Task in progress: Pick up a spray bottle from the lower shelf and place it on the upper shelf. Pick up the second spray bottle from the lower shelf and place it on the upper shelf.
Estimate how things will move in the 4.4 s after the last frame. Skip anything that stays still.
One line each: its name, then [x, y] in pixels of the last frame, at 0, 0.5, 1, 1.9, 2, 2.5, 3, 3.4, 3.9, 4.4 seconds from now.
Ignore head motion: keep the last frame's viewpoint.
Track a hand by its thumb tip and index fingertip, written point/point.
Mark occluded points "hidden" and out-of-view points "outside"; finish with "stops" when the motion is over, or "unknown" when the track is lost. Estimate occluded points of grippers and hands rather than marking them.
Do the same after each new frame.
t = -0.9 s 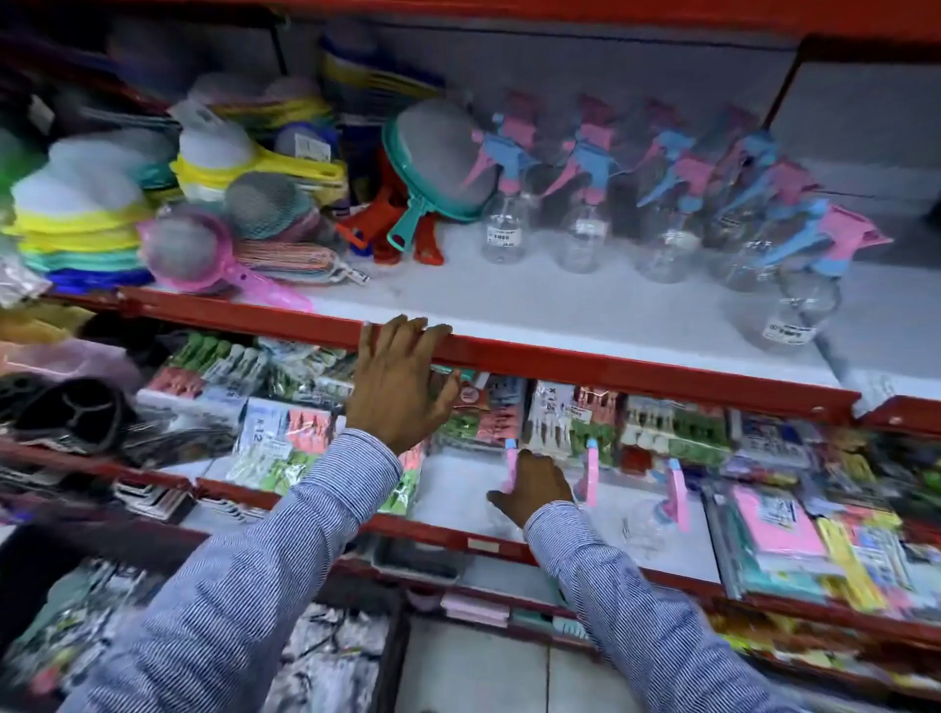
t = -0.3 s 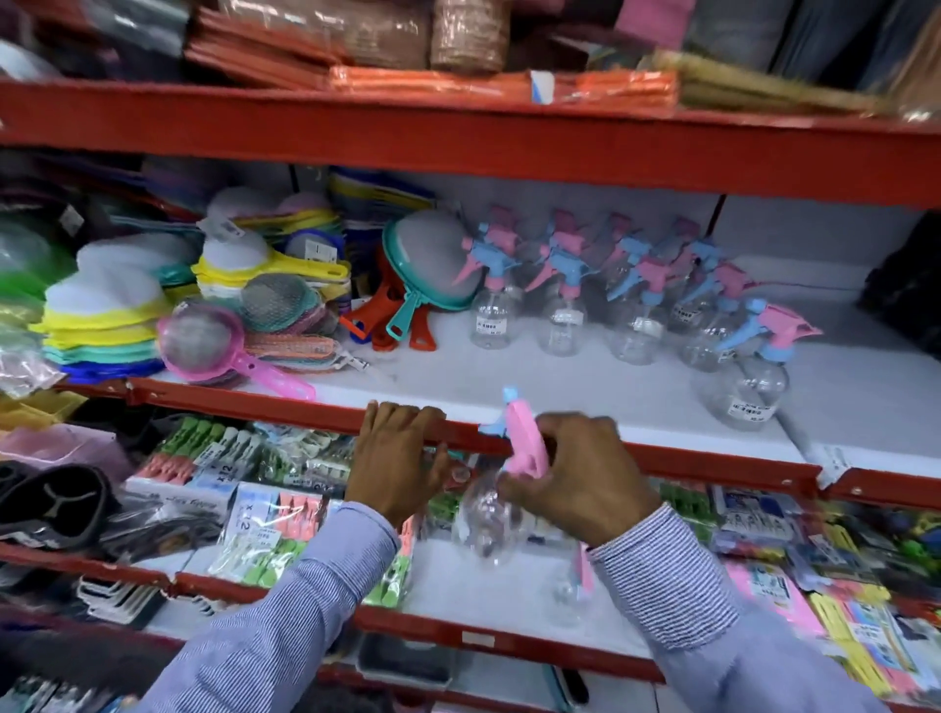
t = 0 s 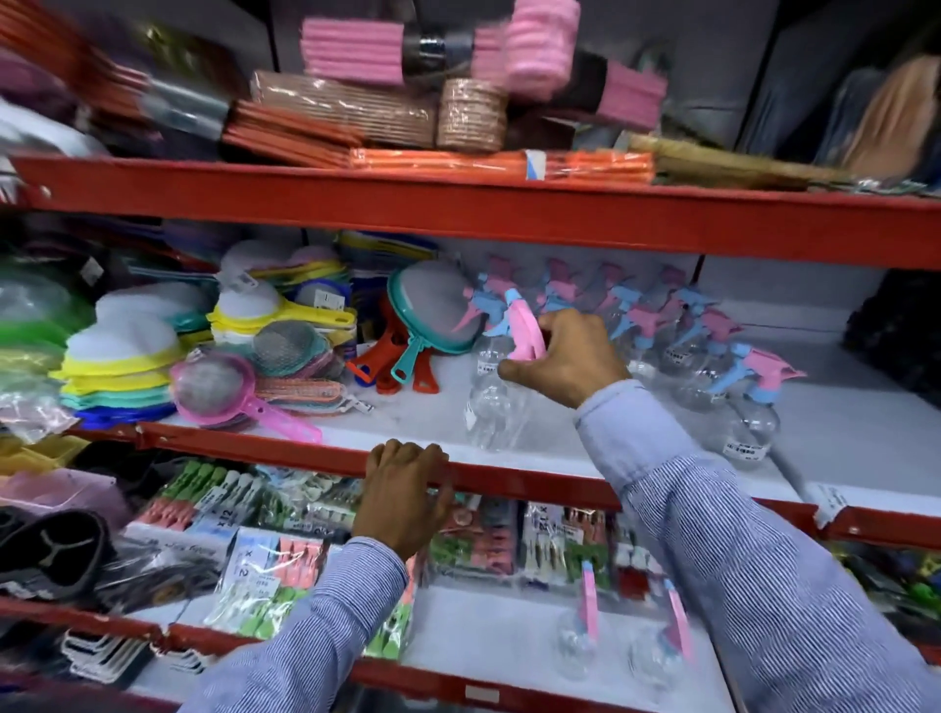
clear spray bottle with pink and blue trigger: [503, 379] [480, 387] [485, 389] stops
clear spray bottle with pink and blue trigger: [578, 629] [578, 629] [578, 629] [578, 629] [578, 629] [584, 623] [653, 441] [574, 394] stops
left hand: [447, 487]/[440, 472] [444, 485]/[439, 474] [445, 485]/[439, 472] [507, 502]/[501, 459] [524, 504]/[515, 462] [520, 507]/[511, 467] [522, 506]/[513, 469] stops
right hand: [506, 367]/[531, 366] [471, 371]/[485, 362] [469, 372]/[498, 356] [604, 476]/[604, 471] [622, 545]/[625, 543] [578, 620]/[586, 611] [641, 414]/[655, 400] [568, 378]/[578, 368] [560, 376]/[586, 353] [563, 378]/[601, 347]

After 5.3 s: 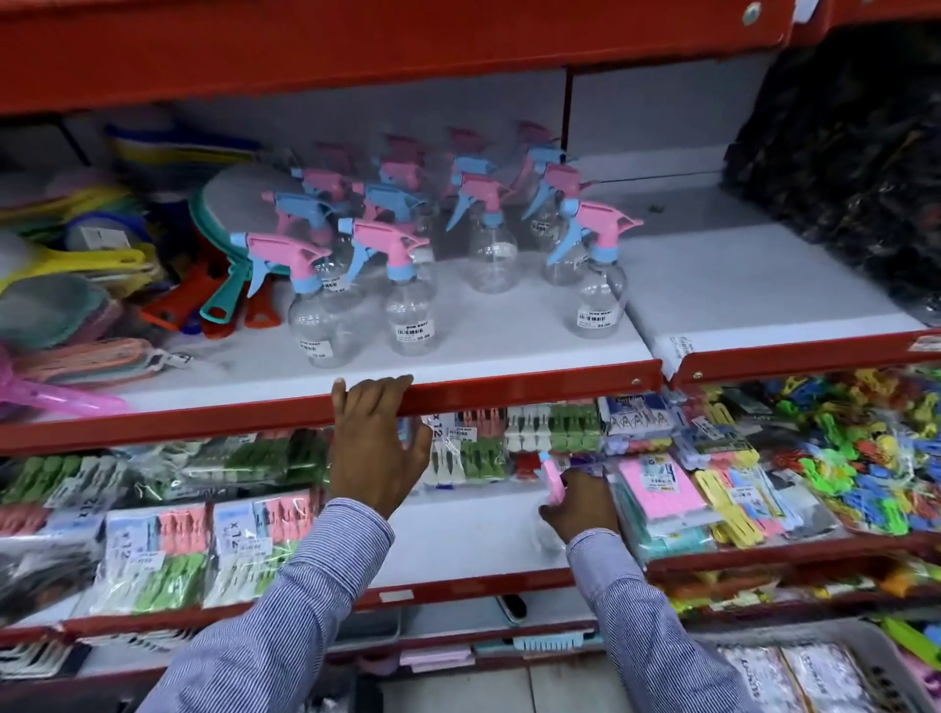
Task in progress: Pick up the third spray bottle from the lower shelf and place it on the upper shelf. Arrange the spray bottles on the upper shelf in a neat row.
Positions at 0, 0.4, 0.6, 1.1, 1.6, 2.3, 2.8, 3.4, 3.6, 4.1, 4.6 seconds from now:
clear spray bottle with pink and blue trigger: [553, 510] [559, 444] [533, 327] [490, 278] [492, 284] [496, 287] stops
left hand: [423, 424]/[409, 381] [423, 425]/[409, 381] [424, 428]/[411, 383] [423, 424]/[411, 383] [423, 422]/[412, 382] [504, 340]/[465, 302] [501, 328]/[488, 297] [477, 331]/[465, 302] [403, 337]/[388, 316] [400, 335]/[391, 311] [332, 351]/[332, 336]
right hand: [542, 513]/[554, 499] [545, 437]/[562, 419] [517, 311]/[537, 285] [477, 263]/[508, 220] [488, 265]/[525, 195] [526, 331]/[544, 293] [534, 327]/[531, 295] [530, 319]/[535, 296] [460, 338]/[454, 315] [437, 342]/[422, 320] [402, 340]/[390, 321]

